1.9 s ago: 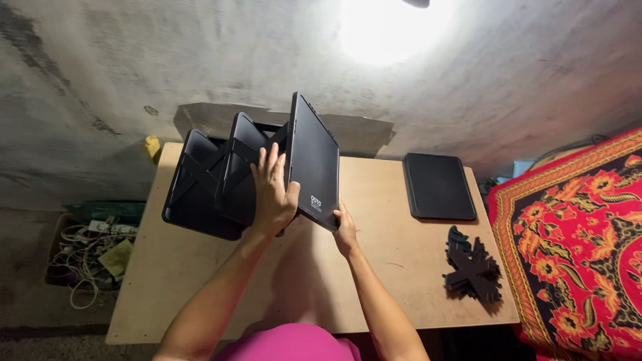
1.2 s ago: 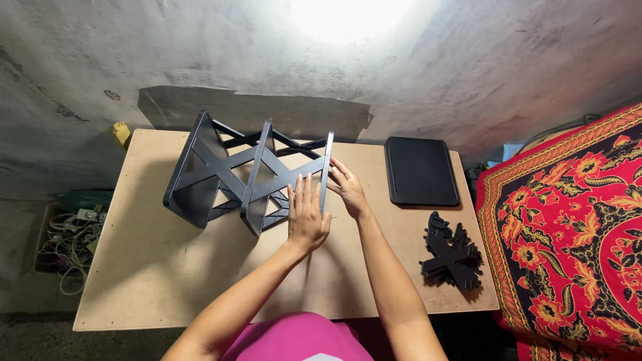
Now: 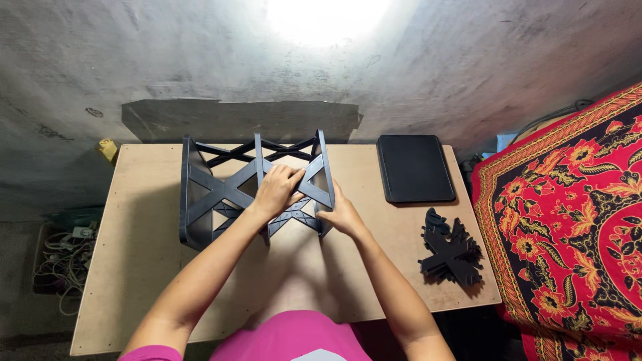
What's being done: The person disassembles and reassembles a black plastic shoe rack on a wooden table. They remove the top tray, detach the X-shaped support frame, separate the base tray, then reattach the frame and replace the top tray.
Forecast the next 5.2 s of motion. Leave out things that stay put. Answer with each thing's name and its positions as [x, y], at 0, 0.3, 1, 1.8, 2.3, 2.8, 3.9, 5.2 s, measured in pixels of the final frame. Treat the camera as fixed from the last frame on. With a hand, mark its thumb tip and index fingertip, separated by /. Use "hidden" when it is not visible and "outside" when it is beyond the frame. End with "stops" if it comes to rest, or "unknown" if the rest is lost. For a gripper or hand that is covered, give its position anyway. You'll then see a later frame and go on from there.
black plastic shoe rack frame: [227, 191] [223, 189] [224, 192] [223, 191] [217, 193] [218, 193] [227, 171] [232, 177]
black tray with white logo: [324, 183] [324, 181] [326, 184] [327, 184] [332, 187] [324, 187] [333, 170] [333, 173]
black X-shaped support: [292, 215] [295, 211] [299, 214] [300, 213] [297, 214] [296, 215] [294, 156] hidden
black X-shaped support: [288, 150] [286, 149] [287, 149] [288, 149] [286, 149] [285, 151] [296, 126] [304, 157]
left hand: [302, 195]/[303, 168] [290, 186]/[303, 164] [299, 195]/[303, 161] [297, 182]/[304, 162] [291, 183]/[301, 162] [295, 198]/[301, 163] [271, 177]/[251, 150] [309, 174]/[301, 142]
right hand: [320, 215]/[330, 176] [335, 209]/[330, 187] [321, 175]/[329, 150] [324, 168]/[324, 151] [328, 171]/[328, 151] [317, 179]/[321, 152] [328, 173]/[334, 158] [322, 186]/[347, 153]

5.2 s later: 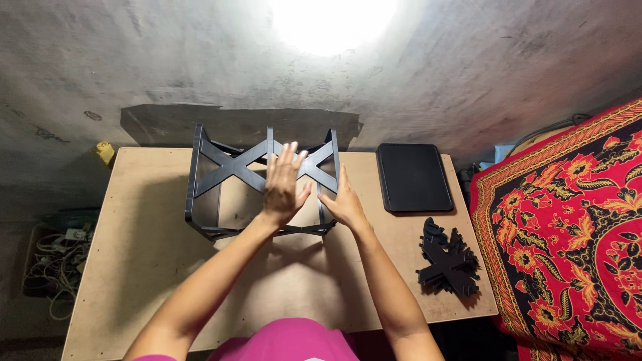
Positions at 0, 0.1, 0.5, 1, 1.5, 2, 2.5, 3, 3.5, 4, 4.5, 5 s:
black plastic shoe rack frame: [233, 185] [232, 185] [224, 183] [226, 180] [227, 182] [225, 180] [223, 184] [224, 187] [225, 170] [228, 182] stops
black tray with white logo: [332, 182] [330, 183] [331, 182] [333, 183] [336, 186] [343, 187] [332, 188] [330, 188] [331, 165] [329, 175] stops
black X-shaped support: hidden hidden hidden hidden [300, 152] [303, 151] [303, 153] [299, 156] [295, 125] [295, 150] [297, 154] [298, 160]
black X-shaped support: [304, 165] [302, 166] [301, 167] [303, 166] [302, 168] [302, 168] [298, 172] [298, 177] [294, 201] [295, 225] stops
left hand: [309, 182]/[302, 150] [315, 184]/[317, 148] [298, 169]/[308, 150] [301, 179]/[307, 148] [298, 179]/[308, 152] [297, 180]/[306, 155] [297, 189]/[296, 150] [278, 148]/[268, 152] [272, 181]/[264, 182] [274, 215]/[266, 208] [277, 205]/[248, 184] [304, 175]/[307, 142]
right hand: [321, 194]/[347, 161] [322, 193]/[346, 161] [338, 193]/[341, 169] [332, 185]/[346, 156] [331, 160]/[329, 143] [339, 163]/[335, 146] [330, 162]/[334, 145] [328, 147]/[328, 154] [333, 178]/[339, 164] [331, 211]/[340, 196] [328, 202]/[346, 187] [317, 182]/[336, 153]

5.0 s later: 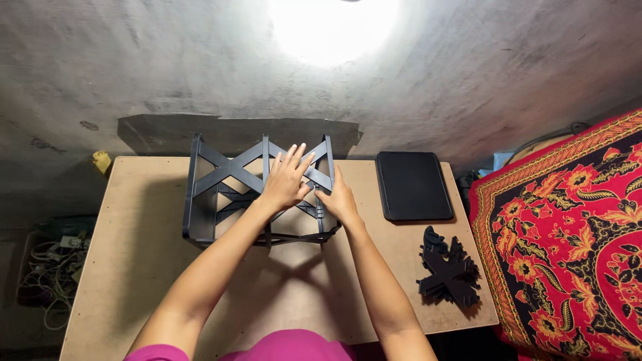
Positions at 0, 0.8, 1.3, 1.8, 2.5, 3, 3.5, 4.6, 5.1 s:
black tray with white logo: [330, 188] [331, 190] [331, 194] [335, 194] [340, 196] [343, 201] [360, 191] [403, 189] [402, 184]
left hand: [305, 184]/[309, 152] [297, 178]/[304, 149] [299, 185]/[305, 157] [297, 186]/[304, 158] [297, 189]/[302, 159] [297, 187]/[303, 157] [340, 168]/[333, 162] [373, 198]/[364, 181] [382, 193]/[365, 177]
right hand: [318, 192]/[337, 162] [324, 197]/[334, 166] [325, 162]/[327, 147] [326, 167]/[323, 151] [335, 172]/[334, 160] [348, 176]/[349, 165] [364, 203]/[362, 185] [432, 216]/[432, 210] [430, 198]/[435, 191]

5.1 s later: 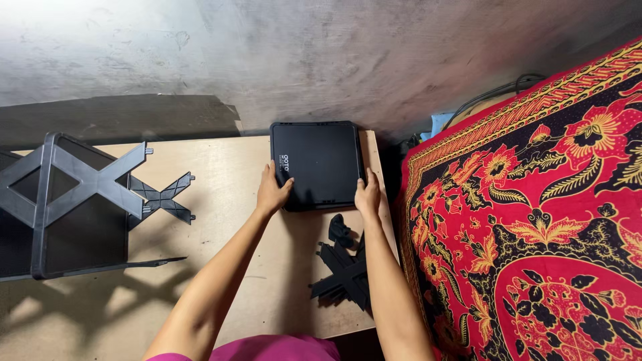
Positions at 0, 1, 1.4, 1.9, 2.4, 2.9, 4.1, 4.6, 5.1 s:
black plastic shoe rack frame: [40, 209] [40, 220] [66, 209] [55, 215] [61, 217] [43, 223] [22, 228] [12, 232] [3, 232]
black X-shaped support: [97, 182] [112, 185] [147, 172] [147, 176] [142, 184] [130, 190] [144, 194] [144, 204] [138, 210]
black X-shaped support: [118, 266] [135, 270] [161, 260] [157, 263] [165, 268] [160, 269] [163, 270] stops
left hand: [291, 179]/[270, 160] [124, 212]/[79, 169] [105, 225]/[72, 179] [106, 227]/[71, 182] [109, 183]/[86, 135] [102, 180]/[81, 139] [104, 182]/[86, 140] stops
right hand: [360, 178]/[369, 166] [148, 197]/[144, 160] [153, 191]/[142, 153] [159, 186]/[146, 157] [149, 199]/[127, 153] [147, 194]/[116, 159] [158, 205]/[147, 167] [160, 215]/[161, 179] [153, 219]/[161, 185]

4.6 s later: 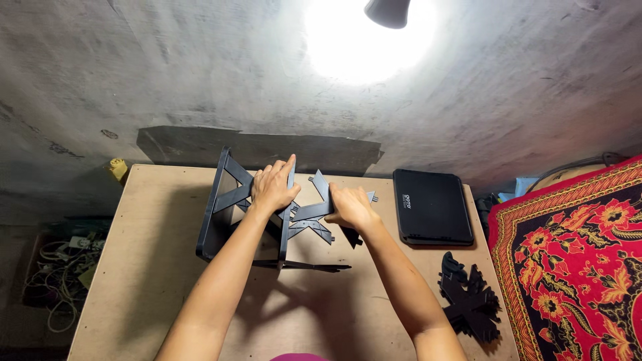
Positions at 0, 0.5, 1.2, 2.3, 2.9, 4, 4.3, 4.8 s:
black plastic shoe rack frame: [244, 211] [244, 209] [246, 211] [336, 241] [336, 241] [256, 207] [256, 210] [256, 218]
black X-shaped support: [336, 207] [335, 210] [348, 226] [458, 299] [468, 313] stops
black X-shaped support: [315, 267] [314, 265] [309, 265] [308, 268] [308, 268] [321, 258] [329, 245] [334, 228]
left hand: [297, 187]/[292, 154] [297, 186]/[292, 154] [297, 181]/[291, 157] [439, 309]/[438, 293] [431, 293]/[428, 265] [280, 262]/[277, 237] [279, 243]/[281, 220] [291, 212]/[293, 181]
right hand: [329, 219]/[335, 192] [326, 221]/[334, 197] [335, 236]/[355, 208] [461, 321]/[472, 309] [443, 299]/[454, 282] [307, 257]/[304, 253] [314, 243]/[308, 232] [318, 214]/[311, 193]

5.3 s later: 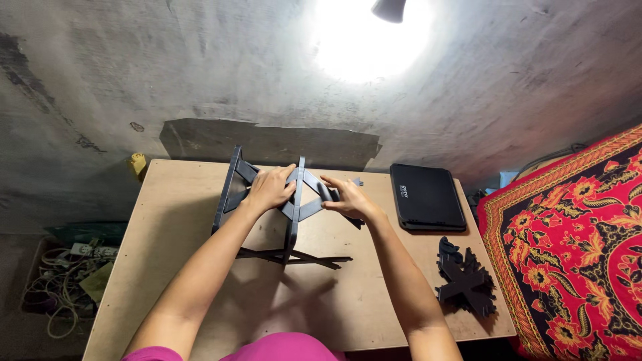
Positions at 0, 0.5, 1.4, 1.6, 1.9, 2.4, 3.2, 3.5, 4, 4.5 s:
black plastic shoe rack frame: [260, 205] [254, 207] [252, 207] [251, 206] [249, 207] [236, 203] [236, 203] [236, 203] [236, 203] [247, 200]
black X-shaped support: [330, 198] [328, 198] [332, 198] [338, 195] [345, 204] [406, 244] [452, 275] [471, 279] [463, 280] [463, 280]
left hand: [295, 183]/[293, 164] [302, 193]/[292, 160] [302, 192]/[293, 160] [301, 193]/[292, 160] [310, 187]/[301, 159] [386, 251]/[390, 235] [437, 293]/[433, 266] [425, 259]/[421, 234] [330, 219]/[319, 196] [297, 213]/[280, 191]
right hand: [324, 207]/[323, 175] [323, 210]/[319, 184] [331, 210]/[326, 179] [335, 207]/[332, 176] [336, 216]/[341, 182] [393, 251]/[406, 220] [457, 293]/[468, 282] [441, 266]/[447, 251] [337, 249]/[338, 229] [301, 253]/[298, 251]

